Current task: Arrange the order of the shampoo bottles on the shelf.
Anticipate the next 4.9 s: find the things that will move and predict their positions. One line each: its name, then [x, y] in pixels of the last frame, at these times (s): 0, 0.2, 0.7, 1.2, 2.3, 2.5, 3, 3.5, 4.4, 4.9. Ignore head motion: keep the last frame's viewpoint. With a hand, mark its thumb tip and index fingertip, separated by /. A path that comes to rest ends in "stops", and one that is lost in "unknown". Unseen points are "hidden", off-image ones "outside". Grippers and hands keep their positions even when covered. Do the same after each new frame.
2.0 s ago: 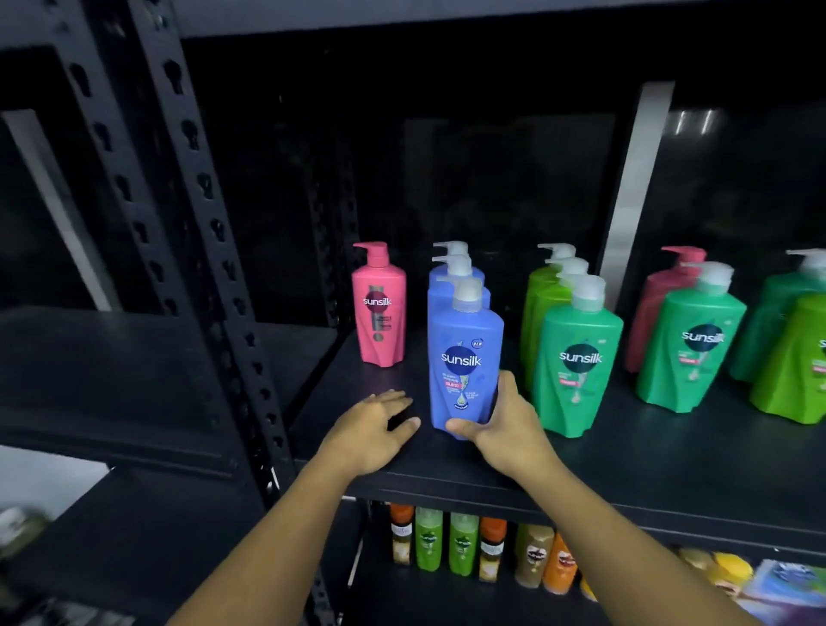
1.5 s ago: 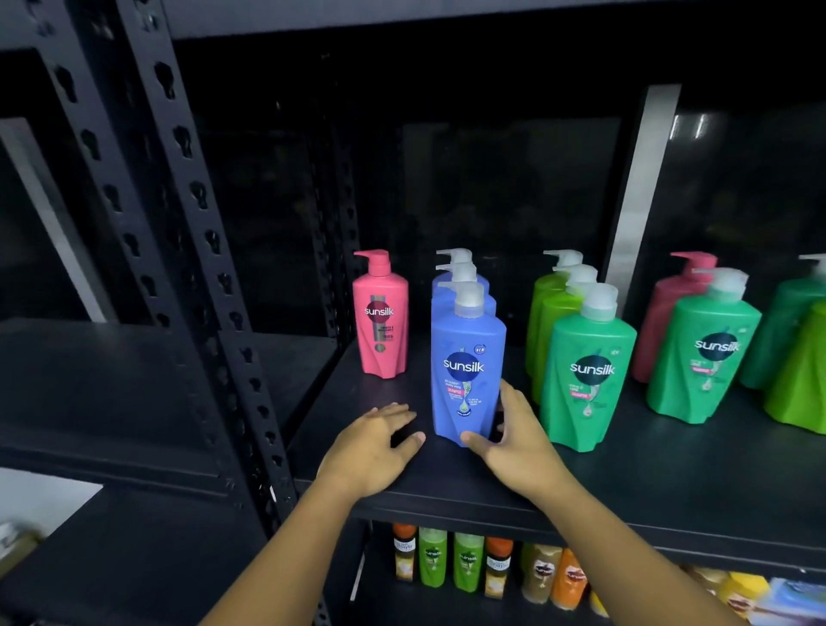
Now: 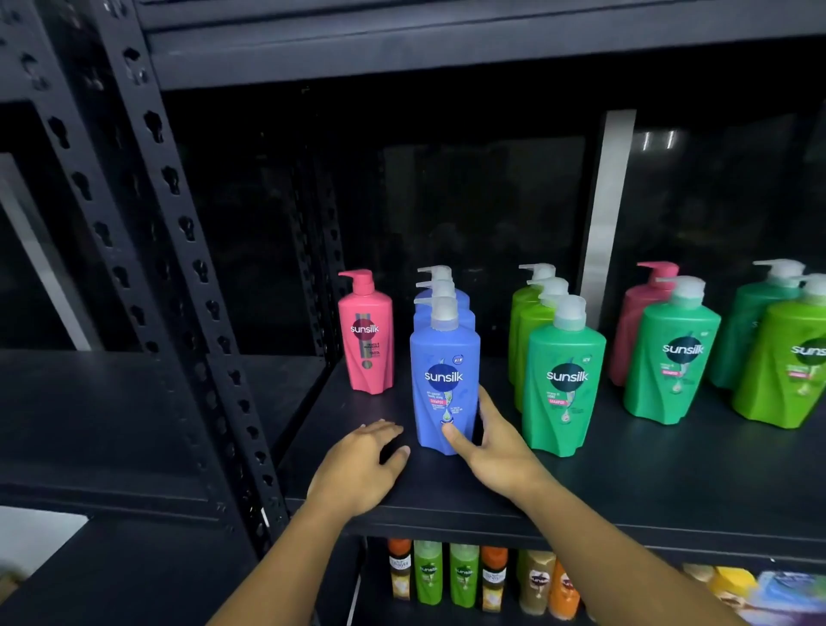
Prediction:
teal Sunsilk pump bottle: [563, 385] [563, 385] [563, 385] [566, 385] [621, 390] [639, 393] [767, 408] outside outside outside
teal Sunsilk pump bottle: [672, 358] [672, 358] [672, 358] [672, 358] [672, 362] [706, 380] [818, 402] outside outside outside
lime green Sunsilk pump bottle: [787, 361] [787, 361] [787, 361] [787, 361] [787, 361] [787, 361] [787, 361] [787, 361] [787, 361] [792, 343]
left hand: [405, 446]/[401, 419] [407, 449]/[408, 431] [535, 470]/[532, 440] [569, 438]/[540, 397] [624, 449]/[599, 412] [647, 457]/[619, 415] [775, 476]/[736, 424] [818, 482]/[791, 442] [777, 407]/[750, 382] outside/[779, 354]
right hand: [443, 428]/[456, 383] [450, 423]/[477, 385] [594, 487]/[586, 467] [648, 476]/[662, 442] [663, 414]/[698, 372] [690, 434]/[731, 390] [805, 460]/outside outside outside outside

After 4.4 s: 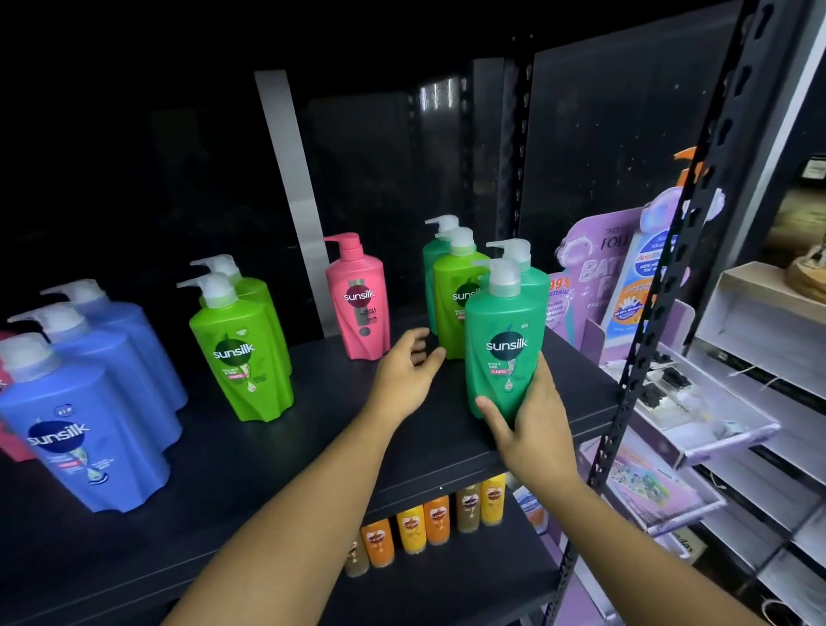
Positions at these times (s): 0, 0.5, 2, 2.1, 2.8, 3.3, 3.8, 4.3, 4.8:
lime green Sunsilk pump bottle: [456, 294] [455, 290] [268, 401] [266, 400] [240, 402] [239, 389] stops
left hand: [442, 352]/[430, 333] [475, 324]/[449, 302] [266, 450]/[248, 416] [248, 461]/[232, 424] [224, 482]/[225, 449] [223, 483]/[216, 432] [194, 514]/[211, 494] [23, 577]/[41, 548] outside
right hand: [478, 394]/[522, 351] [484, 398]/[532, 363] [310, 469]/[330, 404] [275, 468]/[303, 400] [277, 458]/[270, 412] [270, 440]/[292, 401] [252, 493]/[266, 472] [44, 604]/[62, 560] outside

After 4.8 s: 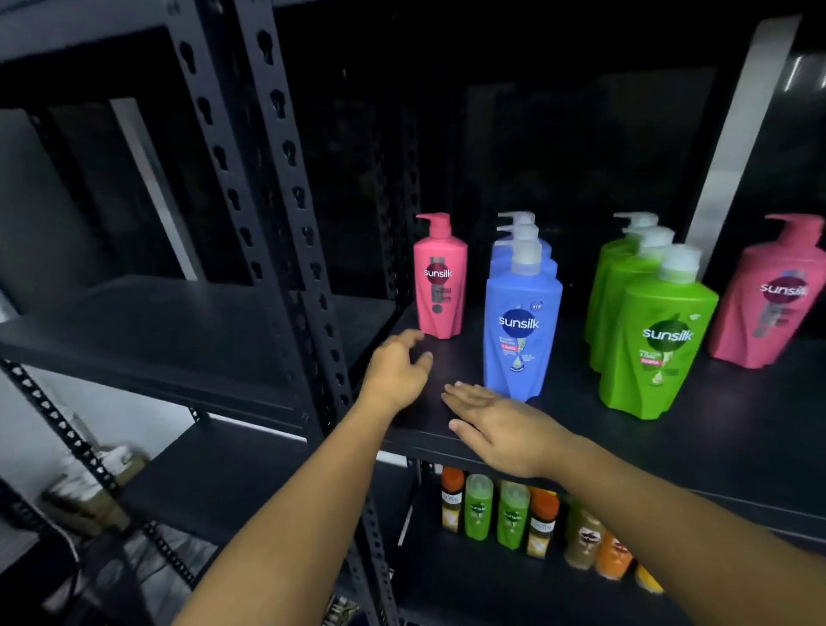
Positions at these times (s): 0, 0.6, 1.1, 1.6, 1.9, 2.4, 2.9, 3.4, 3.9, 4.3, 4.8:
pink Sunsilk pump bottle: [440, 281] [440, 281] [435, 324] [453, 347] [468, 354] [529, 371] [760, 397] outside outside [820, 340] [803, 330]
left hand: [428, 357]/[423, 337] [463, 310]/[430, 287] [460, 363]/[427, 331] [423, 378]/[438, 359] [431, 405]/[458, 391] [458, 418]/[462, 389] [655, 468]/[669, 436] [773, 449]/[758, 388] [778, 426]/[750, 374] [777, 423]/[747, 362] [776, 422]/[752, 363]
right hand: [454, 421]/[443, 386] [453, 420]/[446, 387] [454, 420]/[456, 392] [454, 415]/[482, 345] [454, 420]/[490, 332] [508, 435]/[544, 352] [710, 464]/[761, 396] [813, 443]/outside [810, 421]/outside [800, 410]/[812, 365] [787, 391]/[823, 366]

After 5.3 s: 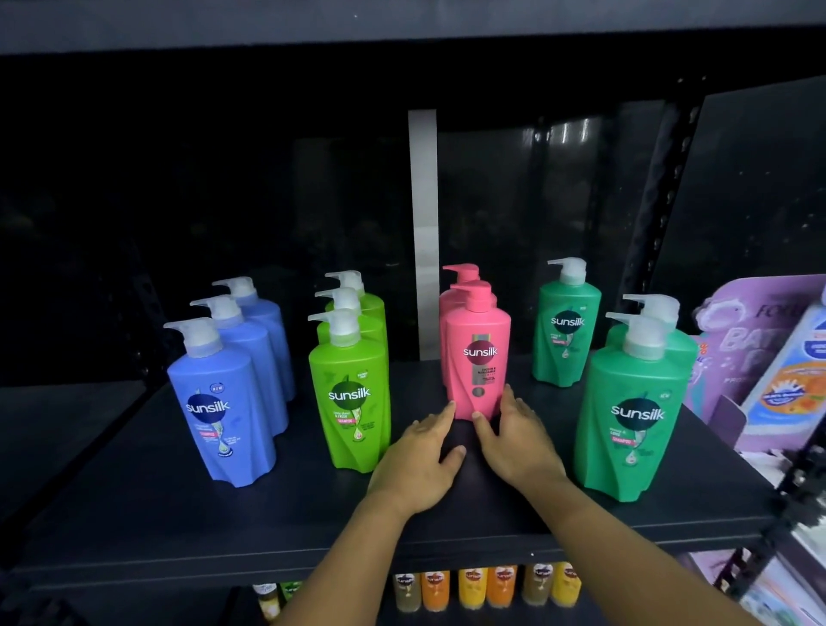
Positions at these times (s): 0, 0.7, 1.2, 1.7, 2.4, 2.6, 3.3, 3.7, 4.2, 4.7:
teal Sunsilk pump bottle: [630, 418] [630, 418] [630, 418] [578, 409] [560, 396] [562, 396] [577, 353] [579, 347] [582, 347] [591, 331]
teal Sunsilk pump bottle: [681, 347] [681, 347] [681, 347] [648, 384] [639, 389] [634, 392] [634, 391] [632, 391] [628, 390] [603, 381]
left hand: [463, 446]/[452, 397] [466, 452]/[469, 424] [513, 480]/[520, 447] [576, 472]/[556, 410] [557, 451]/[533, 397] [557, 453]/[534, 391] [563, 408]/[554, 363] [566, 402]/[556, 357] [570, 413]/[549, 366] [561, 407]/[556, 381]
right hand: [477, 413]/[504, 388] [488, 448]/[488, 424] [620, 484]/[659, 470] [644, 436]/[650, 421] [613, 439]/[659, 392] [613, 443]/[659, 391] [612, 438]/[660, 386] [608, 438]/[655, 386] [619, 445]/[649, 381] [602, 424]/[626, 394]

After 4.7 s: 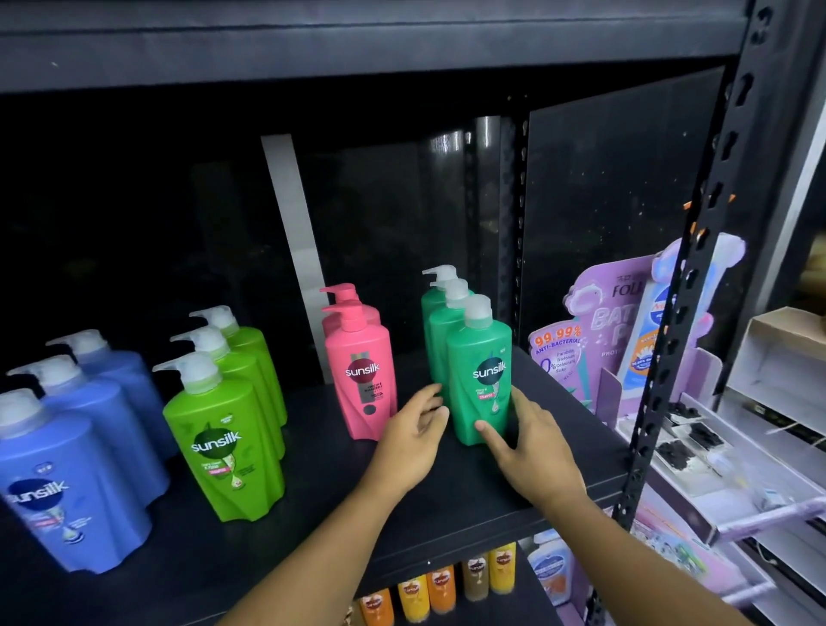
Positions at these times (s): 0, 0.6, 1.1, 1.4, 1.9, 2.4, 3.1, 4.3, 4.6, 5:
lime green Sunsilk pump bottle: [226, 447] [226, 447] [226, 447] [226, 447] [226, 447] [226, 447] [226, 447] [226, 447] [226, 447] [208, 455]
left hand: [444, 411]/[441, 386] [444, 269]/[439, 251] [450, 274]/[454, 274] [452, 244]/[453, 249] [463, 280]/[461, 281] [473, 273]/[454, 280] [489, 311]/[479, 297] [362, 533]/[361, 494] [251, 560]/[255, 544] [215, 518]/[194, 467]
right hand: [479, 420]/[501, 387] [477, 432]/[506, 389] [479, 432]/[503, 391] [479, 431]/[504, 389] [478, 431]/[505, 390] [478, 428]/[507, 388] [477, 429]/[508, 389] [463, 489]/[468, 480] [364, 544]/[351, 506] [242, 507]/[268, 458]

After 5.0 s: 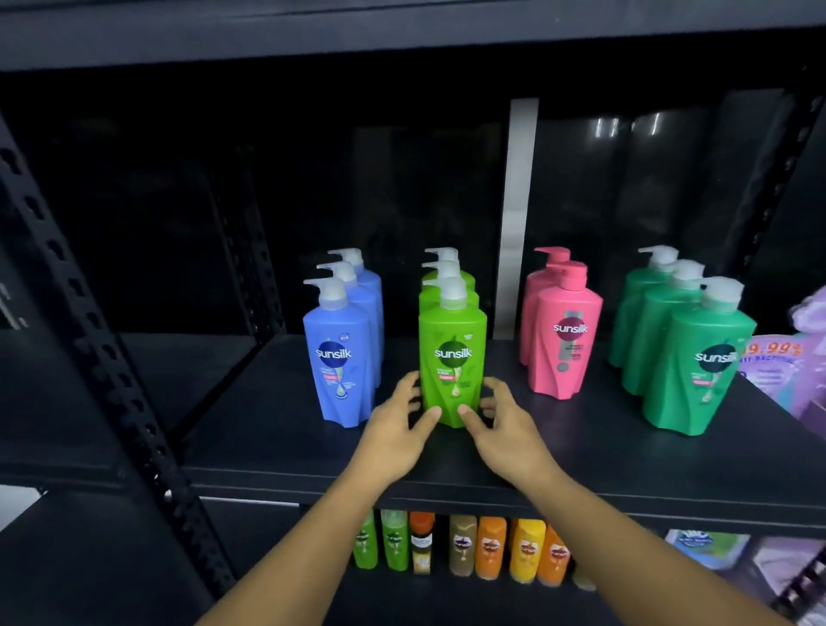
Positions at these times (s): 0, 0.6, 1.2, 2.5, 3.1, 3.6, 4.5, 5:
blue Sunsilk pump bottle: [341, 360] [343, 360] [342, 358] [328, 347] [328, 347] [328, 347] hidden hidden
lime green Sunsilk pump bottle: [452, 360] [445, 358] [448, 357] [440, 348] [440, 348] [440, 348] hidden hidden
left hand: [438, 412]/[423, 369] [357, 392]/[316, 350] [354, 396]/[321, 356] outside/[461, 583] outside/[488, 618] outside outside outside/[419, 610]
right hand: [460, 411]/[477, 380] [433, 414]/[465, 377] [430, 412]/[464, 374] outside/[472, 604] outside outside outside outside/[456, 613]

